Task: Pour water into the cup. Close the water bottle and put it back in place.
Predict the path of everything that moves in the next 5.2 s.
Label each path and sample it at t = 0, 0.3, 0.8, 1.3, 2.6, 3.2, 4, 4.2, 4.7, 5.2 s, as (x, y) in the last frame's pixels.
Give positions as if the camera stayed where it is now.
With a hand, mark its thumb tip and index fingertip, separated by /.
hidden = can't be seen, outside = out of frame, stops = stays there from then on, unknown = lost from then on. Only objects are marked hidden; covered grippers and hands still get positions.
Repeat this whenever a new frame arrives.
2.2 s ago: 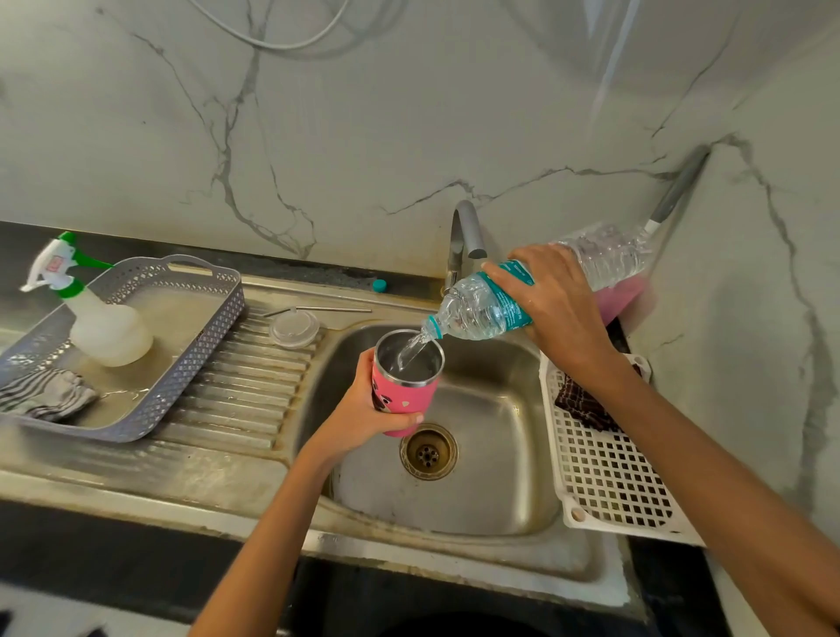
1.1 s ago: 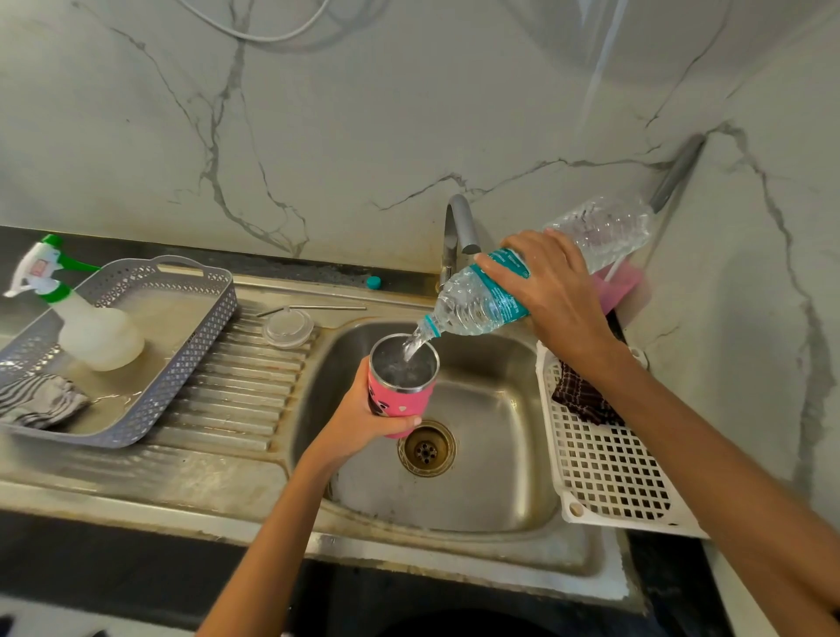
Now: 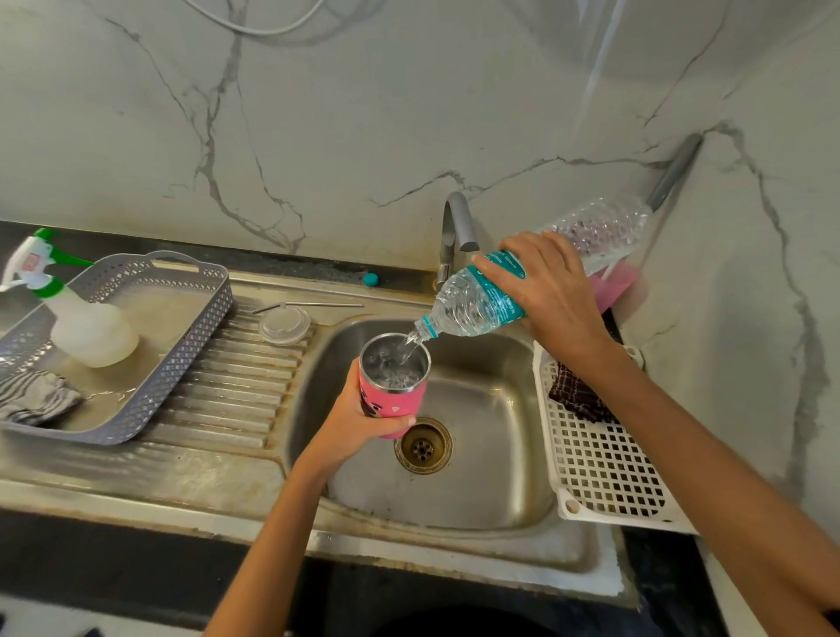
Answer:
pink steel tumbler: (392, 390) (390, 391) (367, 392) (349, 395) (239, 356) stops
clear water bottle with teal label: (525, 273) (524, 276) (485, 321) (435, 344) (419, 358) (400, 346) (360, 299) (360, 298) (360, 313) (374, 321)
teal bottle cap: (370, 278) (370, 278) (370, 278) (370, 278) (370, 278) (370, 278) (370, 255) (370, 249) (370, 234) (379, 247)
left hand: (412, 426)/(391, 358) (409, 430)/(388, 362) (391, 430)/(364, 360) (373, 431)/(342, 362) (281, 373)/(209, 338) (427, 411)/(367, 349) (385, 329)/(348, 300) (385, 329)/(348, 298) (382, 348)/(349, 314) (397, 356)/(363, 314)
right hand: (512, 306)/(487, 247) (510, 312)/(486, 250) (471, 354)/(461, 286) (423, 376)/(444, 313) (395, 373)/(424, 322) (374, 360)/(402, 312) (383, 284)/(374, 275) (357, 280)/(364, 287) (373, 236)/(364, 222) (366, 250)/(376, 244)

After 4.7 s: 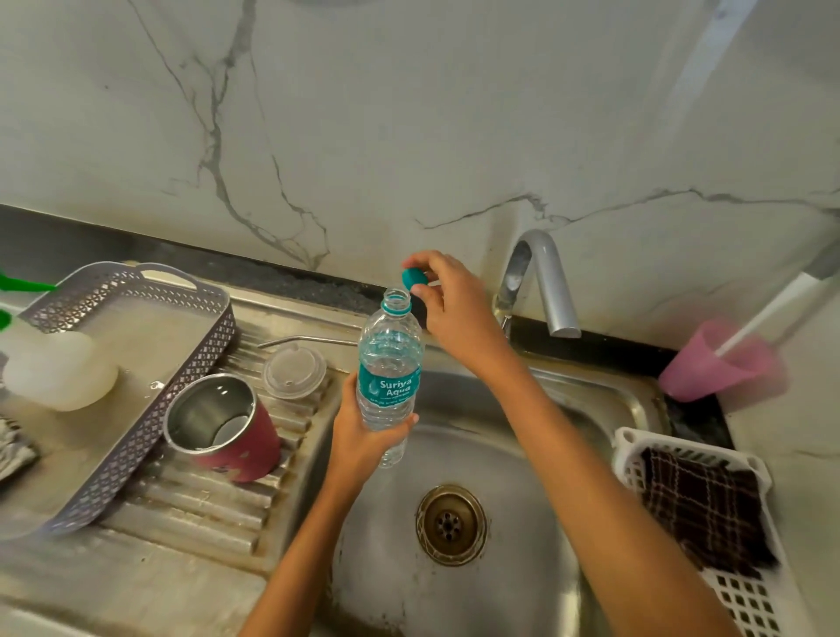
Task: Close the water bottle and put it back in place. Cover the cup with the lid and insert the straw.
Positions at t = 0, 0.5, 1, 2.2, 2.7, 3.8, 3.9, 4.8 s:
pink steel tumbler: (224, 429) (224, 429) (224, 429) (224, 429) (224, 429) (227, 428) (229, 426) (379, 473)
clear water bottle with teal label: (390, 381) (411, 407) (419, 409) (451, 250) (462, 246) stops
teal bottle cap: (413, 278) (431, 322) (457, 328) (466, 160) (481, 163) stops
clear plastic cup lid: (295, 372) (295, 372) (295, 372) (295, 372) (295, 372) (292, 367) (291, 366) (398, 415)
left hand: (415, 423)/(376, 373) (436, 449)/(395, 386) (439, 454)/(403, 390) (481, 292)/(441, 247) (472, 293)/(449, 240) (286, 444)/(180, 417) (286, 438)/(188, 411) (422, 504)/(363, 428)
right hand: (418, 284)/(407, 264) (411, 326)/(425, 311) (422, 315)/(458, 321) (433, 307)/(460, 266) (443, 296)/(474, 260) (284, 405)/(307, 338) (277, 404)/(303, 331) (391, 474)/(374, 368)

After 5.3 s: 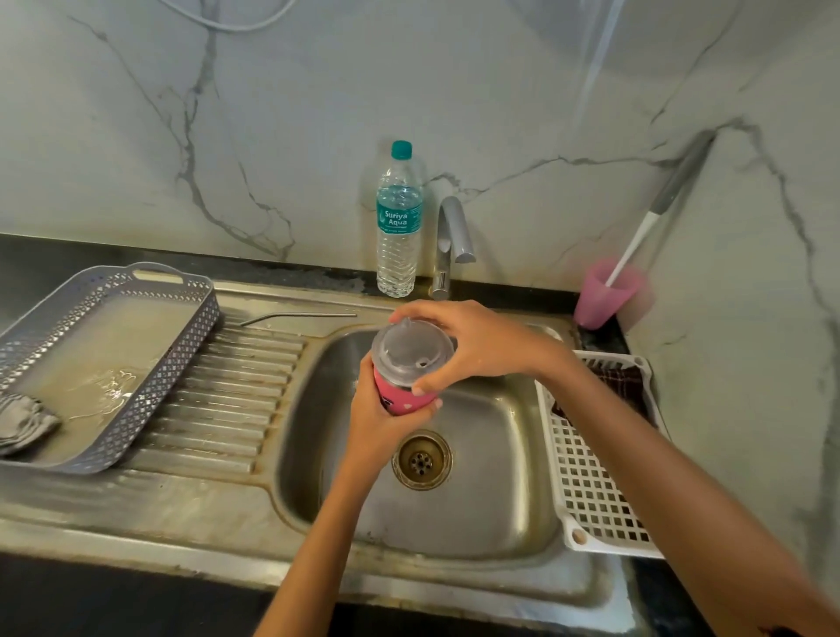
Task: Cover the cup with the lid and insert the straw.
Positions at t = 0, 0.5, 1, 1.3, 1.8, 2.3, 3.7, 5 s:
pink steel tumbler: (403, 389) (408, 395) (335, 386) (329, 381) (290, 369) (283, 350) (394, 396) (314, 298)
clear plastic cup lid: (411, 351) (417, 357) (340, 347) (322, 341) (284, 339) (276, 317) (391, 360) (307, 267)
bent metal straw: (299, 314) (299, 314) (299, 314) (299, 314) (299, 314) (292, 316) (407, 308) (299, 274)
left hand: (441, 405)/(393, 341) (444, 408)/(403, 345) (377, 402)/(332, 337) (360, 398)/(317, 329) (328, 374)/(272, 335) (319, 352)/(265, 315) (428, 406)/(382, 352) (327, 319)/(298, 271)
right hand: (409, 386)/(388, 320) (399, 396)/(404, 322) (325, 394)/(338, 312) (310, 390)/(329, 313) (329, 307)/(320, 305) (315, 316)/(317, 324) (403, 341)/(400, 323) (303, 323)/(333, 277)

